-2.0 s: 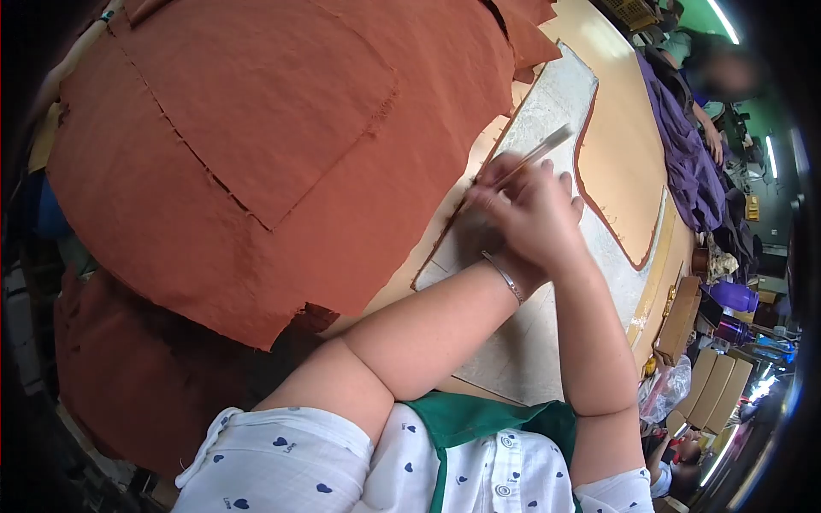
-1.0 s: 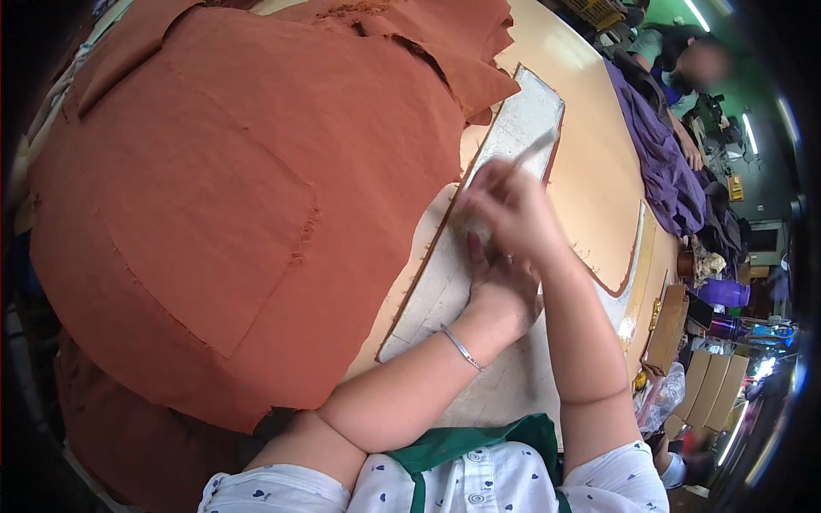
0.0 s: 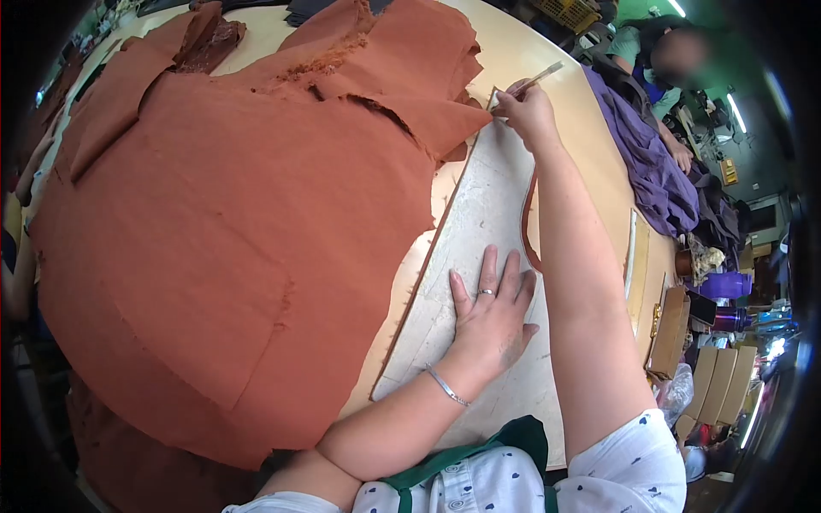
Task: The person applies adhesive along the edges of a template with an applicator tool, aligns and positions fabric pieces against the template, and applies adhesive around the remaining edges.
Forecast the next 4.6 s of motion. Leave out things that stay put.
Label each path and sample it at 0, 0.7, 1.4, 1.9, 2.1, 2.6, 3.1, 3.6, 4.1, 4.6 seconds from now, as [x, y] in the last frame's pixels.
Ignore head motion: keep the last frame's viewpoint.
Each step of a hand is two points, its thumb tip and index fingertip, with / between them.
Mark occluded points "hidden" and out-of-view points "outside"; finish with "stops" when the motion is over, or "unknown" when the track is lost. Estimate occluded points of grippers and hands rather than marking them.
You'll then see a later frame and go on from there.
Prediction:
slim translucent pen-like applicator: [526, 87] [521, 138] [519, 191] [425, 298] [413, 315] [514, 116] [568, 111] [611, 343] [610, 344] [559, 85]
left hand: [528, 328]/[532, 273] [528, 327]/[530, 275] [531, 325]/[528, 275] [526, 324]/[528, 273] [526, 327]/[528, 275] [527, 327]/[527, 276] [529, 325]/[528, 275] [543, 325]/[531, 276] [543, 165]/[518, 129] [539, 164]/[517, 127]
right hand: [499, 92]/[507, 94] [485, 145]/[495, 150] [478, 206]/[489, 210] [389, 343]/[409, 324] [384, 366]/[404, 346] [480, 125]/[488, 128] [544, 93]/[545, 98] [602, 325]/[599, 328] [601, 328]/[601, 333] [537, 77]/[538, 82]

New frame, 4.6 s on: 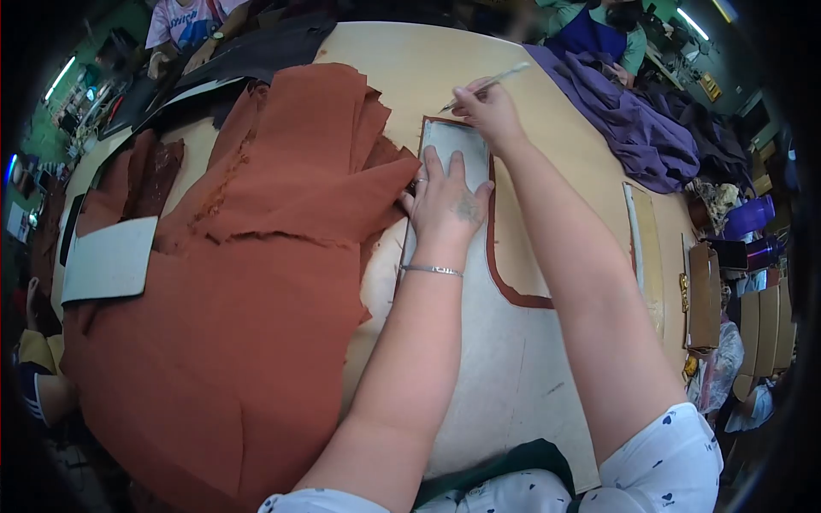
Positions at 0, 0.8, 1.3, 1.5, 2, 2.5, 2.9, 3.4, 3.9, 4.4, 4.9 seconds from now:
slim translucent pen-like applicator: [486, 86] [473, 81] [532, 119] [523, 131] [520, 130] [545, 300] [655, 302] [651, 299] [512, 159] [624, 291] [653, 285]
left hand: [489, 187]/[455, 154] [480, 187]/[456, 154] [481, 186]/[462, 154] [476, 184]/[463, 155] [473, 185]/[463, 156] [476, 183]/[463, 156] [476, 184]/[461, 155] [463, 245]/[457, 212] [462, 242]/[460, 211] [455, 240]/[455, 210] [639, 375]/[649, 352]
right hand: [458, 88]/[464, 92] [451, 97]/[465, 100] [506, 115]/[515, 121] [499, 131]/[511, 136] [495, 150]/[508, 155] [523, 306]/[533, 299] [634, 304]/[636, 306] [628, 303]/[631, 303] [495, 187]/[502, 189] [602, 307]/[605, 303] [636, 297]/[638, 298]

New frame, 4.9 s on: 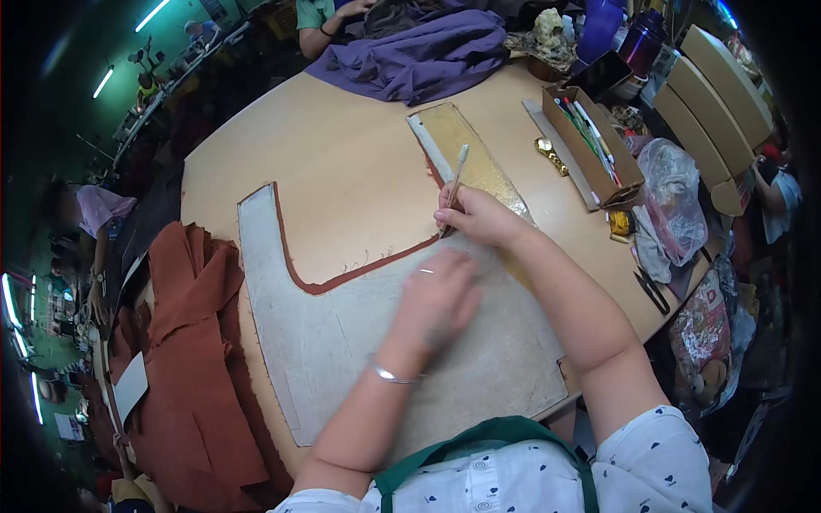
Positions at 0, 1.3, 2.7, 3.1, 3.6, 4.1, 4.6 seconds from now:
slim translucent pen-like applicator: [454, 190] [446, 184] [423, 92] [424, 89] [440, 87] [436, 82] [431, 78]
left hand: [473, 289]/[469, 260] [492, 297]/[484, 259] [490, 297]/[485, 259] unknown
right hand: [437, 215]/[444, 213] [436, 209]/[443, 204] [403, 105]/[410, 106] [405, 104]/[413, 105] [419, 91]/[426, 95] [415, 91]/[425, 96] [416, 92]/[425, 88]

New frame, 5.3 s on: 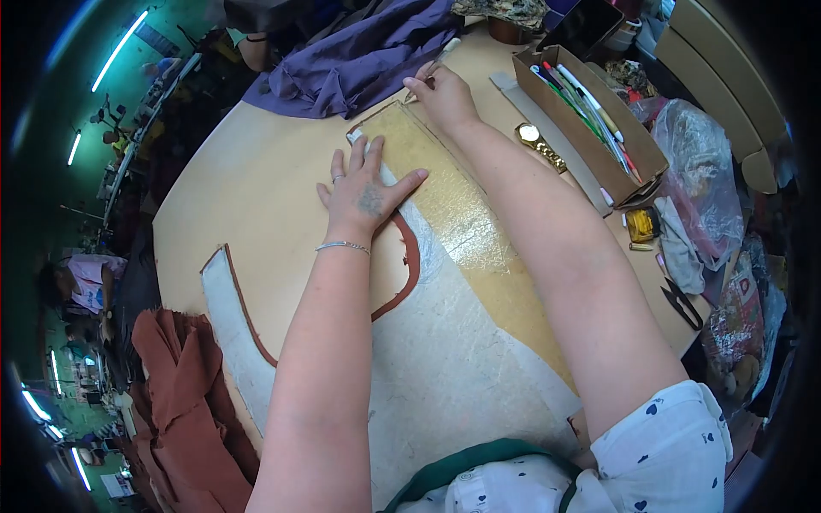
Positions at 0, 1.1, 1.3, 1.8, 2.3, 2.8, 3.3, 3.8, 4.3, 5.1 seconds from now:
slim translucent pen-like applicator: [431, 68] [542, 192] [510, 145] [577, 246] [605, 266] [666, 371] [584, 340] hidden hidden hidden
U-shaped grey template with yellow taped edge: [353, 410] [353, 410] [353, 410] [353, 410] [353, 410] [353, 410] [406, 393] [628, 359] hidden [775, 271]
right hand: [405, 83]/[419, 85] [525, 215]/[534, 208] [495, 173]/[506, 170] [562, 272]/[572, 264] [581, 297]/[589, 291] [652, 398]/[653, 386] [578, 379]/[583, 365] unknown

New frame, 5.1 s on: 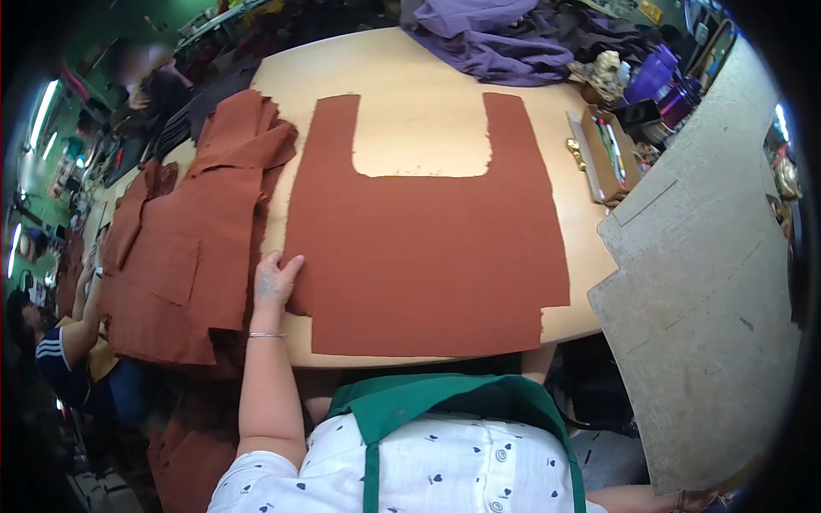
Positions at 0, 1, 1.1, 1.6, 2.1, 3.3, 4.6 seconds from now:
slim translucent pen-like applicator: hidden [721, 407] [705, 373] [577, 290] [572, 255] [563, 254] [559, 219]
U-shaped grey template with yellow taped edge: [712, 321] [583, 285] [536, 279] [406, 262] [399, 245] [399, 239] [392, 240]
left hand: [300, 256]/[295, 260] [442, 234]/[435, 196] [379, 250]/[373, 213] [313, 272]/[294, 240] [302, 268]/[287, 246] [304, 260]/[286, 237] [299, 257]/[283, 237]
right hand: [706, 458]/[715, 451] [696, 413]/[706, 390] [673, 391]/[681, 362] [566, 309]/[573, 297] [565, 276]/[570, 267] [560, 277]/[573, 263] [546, 238]/[560, 230]

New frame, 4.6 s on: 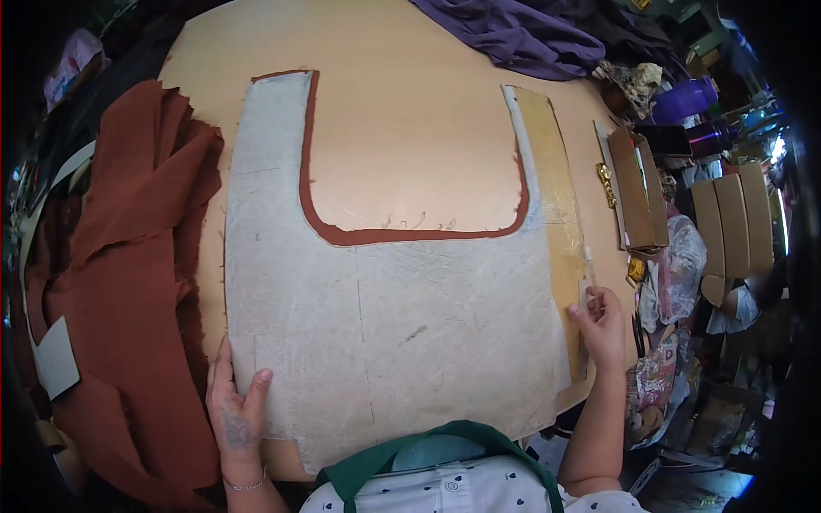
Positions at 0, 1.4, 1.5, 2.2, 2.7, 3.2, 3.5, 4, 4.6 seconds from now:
slim translucent pen-like applicator: [591, 282] [594, 291] [594, 289] [576, 218] [371, 191] [486, 192] [658, 243] [619, 300] [596, 312]
U-shaped grey template with yellow taped edge: [391, 327] [390, 320] [391, 322] [388, 322] [388, 322] [388, 322] [388, 322] [400, 340] [411, 359]
left hand: [265, 373]/[230, 338] [263, 373]/[219, 334] [264, 372]/[220, 333] [387, 334]/[354, 278] [389, 330]/[358, 272] [387, 328]/[356, 273] [370, 327]/[337, 278] [261, 373]/[244, 354] [278, 408]/[256, 383]
right hand: [576, 306]/[590, 293] [570, 318]/[586, 308] [571, 318]/[586, 307] [539, 231]/[511, 230] [329, 207]/[335, 209] [449, 220]/[453, 219] [622, 225]/[611, 221] [595, 312]/[598, 310] [588, 328]/[588, 305]

